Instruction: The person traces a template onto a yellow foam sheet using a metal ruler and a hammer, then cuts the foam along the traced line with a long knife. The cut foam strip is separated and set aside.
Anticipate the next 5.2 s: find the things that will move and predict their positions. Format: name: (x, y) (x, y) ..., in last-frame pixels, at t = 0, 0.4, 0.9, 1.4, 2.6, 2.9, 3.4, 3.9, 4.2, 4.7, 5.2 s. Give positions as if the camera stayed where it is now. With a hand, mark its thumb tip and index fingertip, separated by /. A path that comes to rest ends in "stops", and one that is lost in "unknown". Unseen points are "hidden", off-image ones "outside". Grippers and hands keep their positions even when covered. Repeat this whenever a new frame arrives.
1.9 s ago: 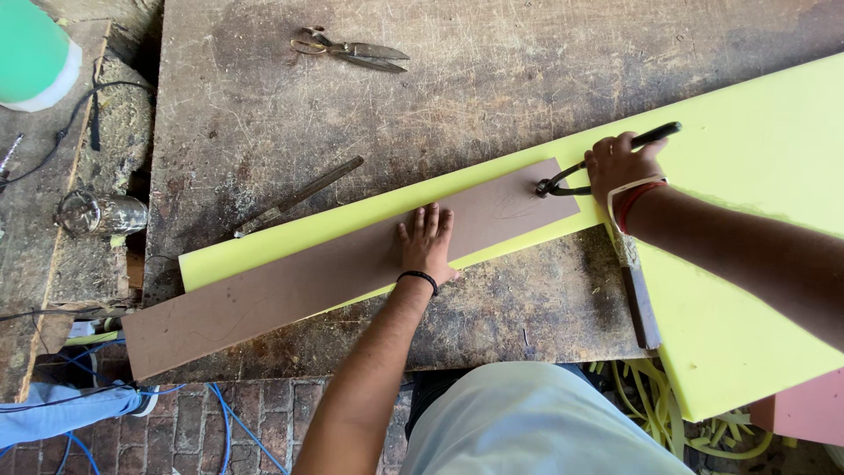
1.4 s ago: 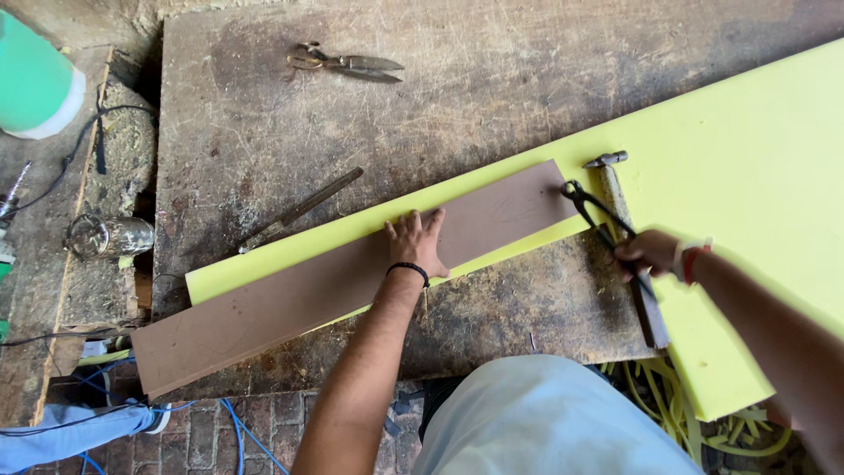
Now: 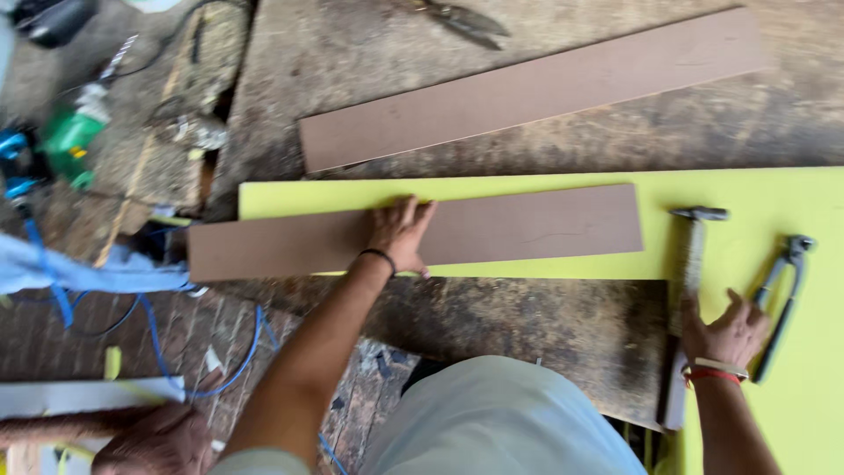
long brown board: (419, 234) (494, 244) (503, 202) (469, 226) (459, 229) stops
hammer: (688, 297) (764, 315) (824, 333) stops
metal spray gun: (193, 129) (193, 129) (193, 129) (193, 129) (204, 132) (214, 130) (87, 100) (279, 165) (476, 118) (412, 183) (331, 187)
blue air hose: hidden hidden hidden hidden hidden hidden (112, 238) (112, 238) (402, 310) (372, 366) (314, 365)
left hand: (426, 280)/(431, 200) (492, 282)/(512, 222) (490, 170)/(497, 169) (449, 196)/(450, 171) (226, 148)/(164, 118) (240, 143)/(179, 88) (108, 118)/(19, 24) (255, 179)/(198, 90) (400, 306)/(410, 275) (319, 365)/(307, 364) (265, 361)/(256, 358)
right hand: (685, 294)/(731, 295) (731, 320)/(767, 318) (702, 303)/(741, 291) (699, 289)/(730, 276) (342, 290)/(353, 224) (350, 297)/(362, 229) (351, 292)/(367, 223) (296, 254)/(325, 210) (429, 193)/(455, 163) (412, 248)/(420, 224) (332, 255)/(343, 246)

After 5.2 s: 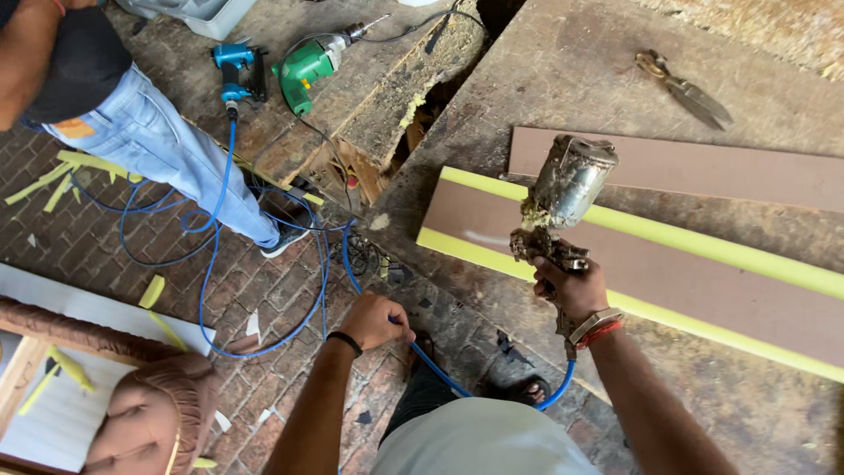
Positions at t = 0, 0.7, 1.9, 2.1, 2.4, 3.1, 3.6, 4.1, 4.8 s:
long brown board: (653, 277) (653, 277) (653, 277) (653, 277) (653, 277) (653, 277) (653, 277) (653, 277) (602, 277)
metal spray gun: (561, 201) (718, 278) outside outside outside (631, 220) (457, 152) (436, 123) (424, 111)
blue air hose: (429, 363) (469, 371) (630, 451) (636, 473) (642, 467) (473, 374) (339, 241) stops
left hand: (415, 339)/(402, 333) (460, 341)/(451, 329) (621, 418)/(605, 402) (635, 440)/(619, 421) (632, 435)/(617, 418) (449, 341)/(439, 318) (423, 240)/(425, 218) (411, 181)/(408, 178) (420, 241)/(430, 219)
right hand: (536, 260)/(539, 257) (653, 336)/(678, 322) outside outside outside (594, 281)/(600, 262) (426, 220)/(449, 193) (468, 252)/(471, 248) (498, 260)/(499, 256)

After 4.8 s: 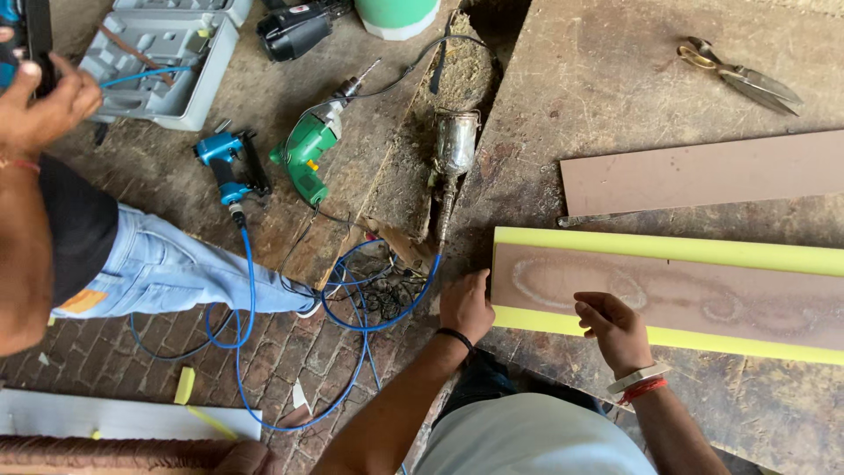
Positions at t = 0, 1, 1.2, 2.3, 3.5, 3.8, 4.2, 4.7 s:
long brown board: (699, 298) (766, 304) (762, 307) (817, 325) (786, 275) (751, 305) (709, 303) (711, 307)
left hand: (481, 296)/(485, 269) (486, 267)/(490, 279) (488, 272)/(488, 255) (508, 290)/(511, 271) (498, 265)/(484, 272) (500, 272)/(490, 268) (489, 283)/(480, 280) (486, 290)/(479, 288)
right hand: (580, 306)/(577, 298) (691, 369)/(684, 357) (703, 374)/(720, 358) (766, 382)/(803, 354) (814, 324)/outside (792, 357)/(806, 265) (744, 358)/(741, 264) (741, 364)/(738, 269)

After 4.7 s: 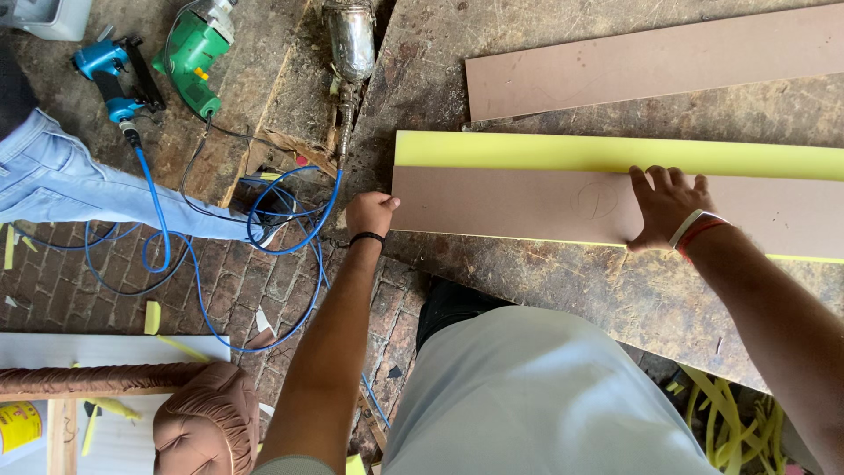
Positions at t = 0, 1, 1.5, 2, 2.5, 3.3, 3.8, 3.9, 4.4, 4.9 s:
long brown board: (620, 208) (650, 218) (639, 228) (606, 223) (661, 245) (673, 228) (681, 225) (680, 223) (688, 219) (667, 219)
left hand: (398, 199)/(392, 198) (394, 207)/(385, 199) (391, 208)/(381, 199) (429, 219)/(419, 187) (678, 295)/(698, 246) (778, 274)/(825, 203) (794, 279)/(827, 199) (792, 277)/(827, 200) (784, 274)/(816, 207) (821, 246)/(811, 194)
right hand: (630, 257)/(637, 166) (621, 260)/(631, 173) (617, 266)/(629, 181) (626, 281)/(655, 227) (760, 361)/(800, 345) (821, 310)/outside (826, 306)/outside (835, 292)/outside (842, 284)/outside (817, 270)/(828, 217)

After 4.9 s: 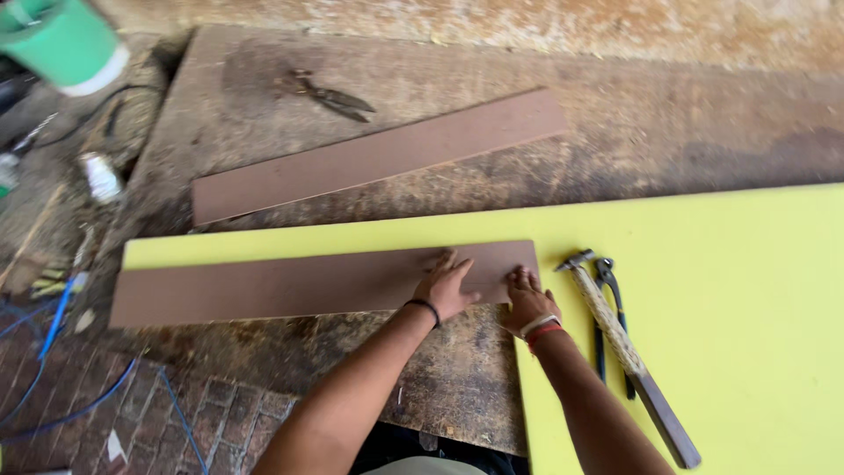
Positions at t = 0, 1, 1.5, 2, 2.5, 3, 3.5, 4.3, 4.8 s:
long metal blade knife: hidden hidden (288, 214) (292, 218) (276, 210) (348, 254) (549, 292) (527, 269) (540, 353)
left hand: (479, 297)/(469, 256) (239, 226)/(225, 219) (263, 236)/(252, 219) (257, 236)/(251, 224) (236, 223)/(235, 217) (370, 307)/(366, 300) (495, 332)/(494, 268) (474, 331)/(481, 267) (470, 336)/(483, 266)
right hand: (508, 318)/(509, 272) (330, 329)/(353, 289) (320, 345)/(350, 304) (314, 349)/(340, 305) (322, 347)/(343, 304) (358, 327)/(364, 323) (541, 354)/(550, 346) (536, 330)/(539, 306) (550, 415)/(551, 385)

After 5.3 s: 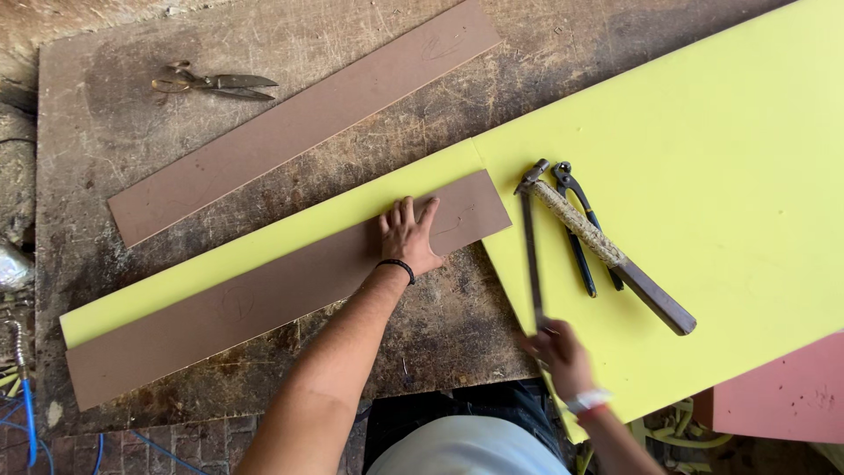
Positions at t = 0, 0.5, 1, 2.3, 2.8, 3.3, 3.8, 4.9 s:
long brown board: (297, 286) (242, 278) (260, 340) (206, 335) (276, 330) (247, 334) (247, 334) (251, 268)
long metal blade knife: (533, 261) (523, 252) (381, 198) (108, 321) (259, 297) (317, 290) (529, 260) (351, 241)
yellow foam strip: hidden (222, 234) (253, 291) (211, 300) (223, 283) (228, 285) (250, 285) (273, 286)
left hand: (441, 266)/(432, 195) (384, 243)/(375, 179) (407, 361)/(405, 293) (204, 346)/(132, 343) (200, 349)/(150, 342) (332, 325)/(279, 315) (330, 329)/(259, 318) (229, 297)/(224, 264)
right hand: (545, 339)/(541, 323) (529, 319)/(528, 314) (442, 244)/(435, 226) (161, 316)/(123, 313) (313, 291)/(279, 288) (361, 283)/(329, 282) (617, 254)/(564, 254) (355, 321)/(355, 314)

